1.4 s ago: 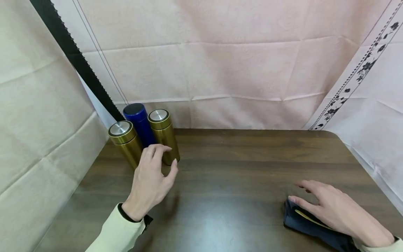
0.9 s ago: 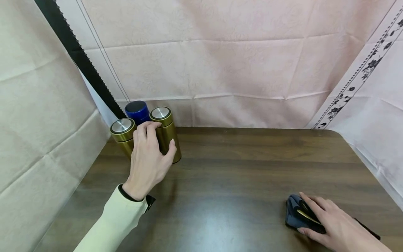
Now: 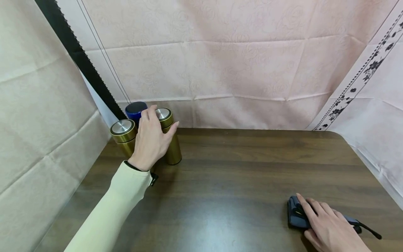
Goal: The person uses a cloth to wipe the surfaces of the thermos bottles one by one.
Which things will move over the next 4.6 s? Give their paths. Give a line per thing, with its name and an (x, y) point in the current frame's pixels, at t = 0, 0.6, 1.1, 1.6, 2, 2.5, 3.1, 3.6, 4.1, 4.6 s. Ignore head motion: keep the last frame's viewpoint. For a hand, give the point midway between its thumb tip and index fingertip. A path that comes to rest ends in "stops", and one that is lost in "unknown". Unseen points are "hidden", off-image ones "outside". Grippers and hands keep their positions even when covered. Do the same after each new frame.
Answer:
gold thermos bottle: (168, 136) (168, 136) (175, 138) (188, 141) (199, 143) (211, 148) (222, 147) (223, 146) stops
folded blue-gray cloth: (307, 218) (309, 217) (312, 206) (310, 200) (296, 185) (274, 167) (256, 153) (251, 150) (247, 149) (242, 149)
left hand: (165, 114) (162, 115) (169, 115) (187, 119) (200, 122) (214, 127) (226, 127) stops
right hand: (298, 213) (301, 213) (311, 203) (305, 187) (294, 169) (273, 155) (259, 140) (255, 139) (247, 141) (242, 141)

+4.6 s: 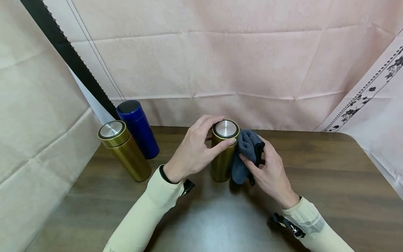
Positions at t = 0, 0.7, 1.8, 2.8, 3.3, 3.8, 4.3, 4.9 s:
folded blue-gray cloth: (246, 156) (241, 158) (236, 171) (242, 156) (244, 160) (235, 173) (238, 176) (238, 173)
right hand: (246, 145) (241, 159) (243, 179) (245, 162) (230, 172) (227, 185) (226, 188) (232, 179)

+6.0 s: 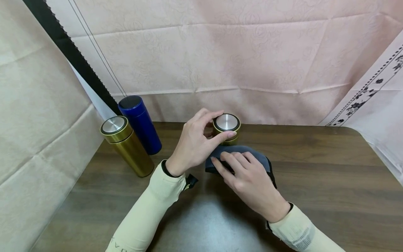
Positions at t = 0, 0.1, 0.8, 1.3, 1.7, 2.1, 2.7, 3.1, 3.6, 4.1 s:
folded blue-gray cloth: (241, 157) (238, 159) (237, 176) (226, 174) (236, 155) (234, 155) (233, 173) (235, 176) (246, 188) (249, 164)
right hand: (215, 165) (213, 166) (213, 178) (221, 173) (219, 160) (209, 160) (208, 174) (212, 182) (237, 171) (253, 145)

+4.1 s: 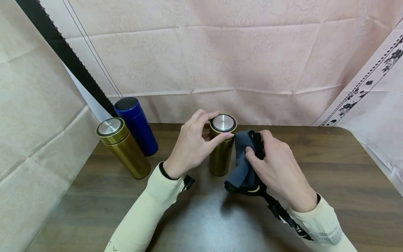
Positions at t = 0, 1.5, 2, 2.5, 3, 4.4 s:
folded blue-gray cloth: (246, 164) (242, 166) (249, 147) (240, 155) (239, 167) (240, 156)
right hand: (249, 145) (237, 154) (245, 137) (230, 144) (230, 156) (231, 140)

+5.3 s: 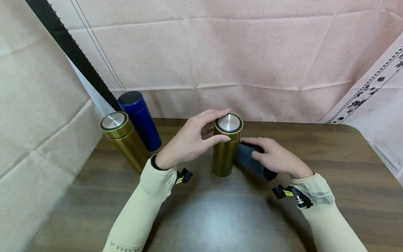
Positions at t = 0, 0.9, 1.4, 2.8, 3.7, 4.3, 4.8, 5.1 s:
folded blue-gray cloth: (253, 158) (251, 148) (241, 163) (248, 149) (239, 162) (242, 151) stops
right hand: (244, 144) (244, 133) (231, 148) (241, 134) (231, 150) (241, 148) (239, 145) (241, 153)

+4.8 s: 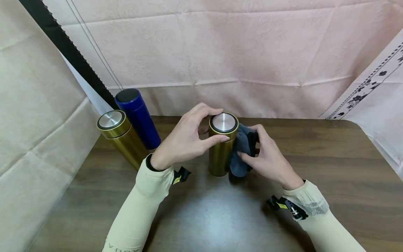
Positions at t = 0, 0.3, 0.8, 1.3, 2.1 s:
folded blue-gray cloth: (243, 150) (242, 149) (230, 158) (235, 170) (232, 182)
right hand: (239, 142) (242, 151) (233, 167) (218, 178) (221, 188)

